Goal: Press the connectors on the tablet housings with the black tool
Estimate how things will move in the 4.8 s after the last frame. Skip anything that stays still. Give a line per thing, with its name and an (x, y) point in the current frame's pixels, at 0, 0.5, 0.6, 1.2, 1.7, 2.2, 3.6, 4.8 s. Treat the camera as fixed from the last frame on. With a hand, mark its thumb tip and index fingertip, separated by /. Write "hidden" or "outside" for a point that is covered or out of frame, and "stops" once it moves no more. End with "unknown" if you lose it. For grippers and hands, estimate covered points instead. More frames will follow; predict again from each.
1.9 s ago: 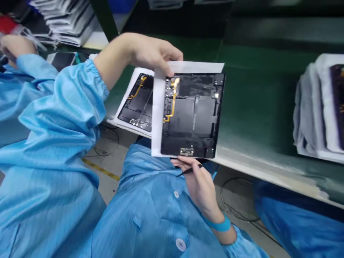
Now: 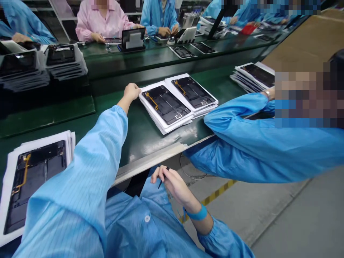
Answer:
black pointed tool: (163, 177) (181, 149) (182, 146) (183, 138) (186, 129) (179, 159) (145, 160) (136, 152)
black tablet housing on white sheet: (166, 104) (162, 107) (163, 106) (165, 103) (164, 109) (151, 132) (112, 147) (112, 147)
right hand: (164, 166)/(164, 181) (180, 142)/(178, 154) (184, 136)/(183, 148) (182, 129)/(182, 141) (179, 120)/(184, 127) (168, 151)/(179, 159) (141, 155)/(142, 163) (130, 150)/(133, 157)

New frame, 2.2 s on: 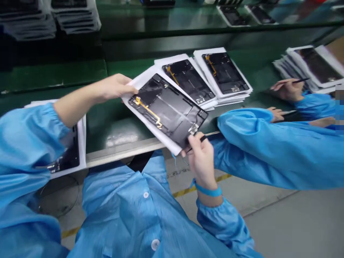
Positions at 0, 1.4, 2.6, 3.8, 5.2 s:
black pointed tool: (196, 144) (158, 139) (148, 130) (142, 135) (142, 136)
black tablet housing on white sheet: (168, 111) (123, 120) stops
left hand: (134, 93)/(137, 96) (117, 109)/(118, 103) (130, 150)/(134, 144) (129, 151)/(137, 145) (131, 147)/(136, 145)
right hand: (186, 134)/(194, 144) (156, 133)/(153, 142) (143, 127)/(144, 135) (136, 133)/(138, 140) (137, 135)/(140, 142)

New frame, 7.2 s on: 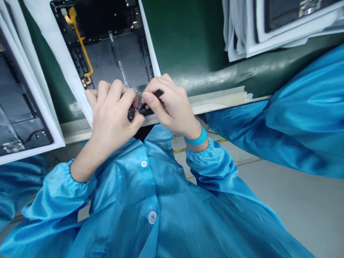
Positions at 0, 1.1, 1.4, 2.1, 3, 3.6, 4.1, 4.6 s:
black pointed tool: (152, 100) (152, 100) (151, 102) (152, 102) (152, 99) (158, 94) (165, 87) (166, 88)
left hand: (135, 109)/(136, 109) (135, 108)/(136, 109) (135, 108)/(135, 109) (135, 107)/(134, 109) (133, 113)/(135, 112) (132, 118)/(136, 113) (132, 119)/(139, 110) (137, 115)/(142, 108)
right hand: (145, 95)/(143, 106) (142, 99)/(145, 108) (141, 104)/(146, 109) (142, 100)/(146, 109) (141, 98)/(146, 107) (148, 89)/(146, 101) (159, 79)/(150, 94) (160, 79)/(150, 96)

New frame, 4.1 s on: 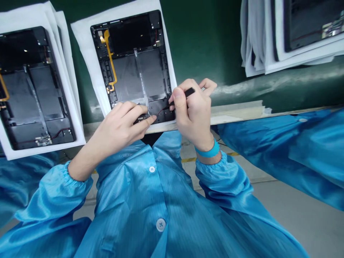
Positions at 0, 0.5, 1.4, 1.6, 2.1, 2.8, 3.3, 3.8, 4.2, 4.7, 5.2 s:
black pointed tool: (181, 97) (182, 99) (179, 99) (189, 93) (188, 95) (186, 97) (188, 97) (180, 98) stops
left hand: (146, 124)/(153, 117) (151, 122)/(155, 115) (156, 109)/(154, 111) (157, 105)/(152, 109) (160, 103)/(146, 108) (157, 105)/(149, 107) (169, 104)/(148, 106) (161, 103)/(149, 108) (168, 103)/(153, 107) (168, 102)/(150, 107) (165, 102)/(155, 107)
right hand: (176, 90)/(165, 102) (178, 91)/(165, 105) (171, 95)/(163, 107) (180, 91)/(166, 103) unknown

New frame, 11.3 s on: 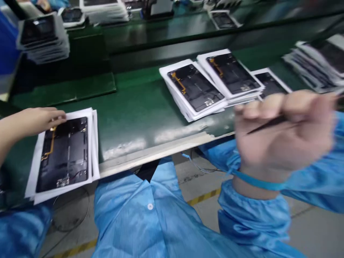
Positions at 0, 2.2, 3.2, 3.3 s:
black pointed tool: hidden (200, 145) (154, 133) (155, 134)
black tablet housing on white sheet: (63, 154) (77, 142) stops
black tablet housing on white sheet: (196, 87) (174, 111) (132, 127) (132, 127)
left hand: (73, 116)/(66, 118) (145, 95)/(146, 96) (144, 156)/(145, 150) (144, 155)/(145, 150)

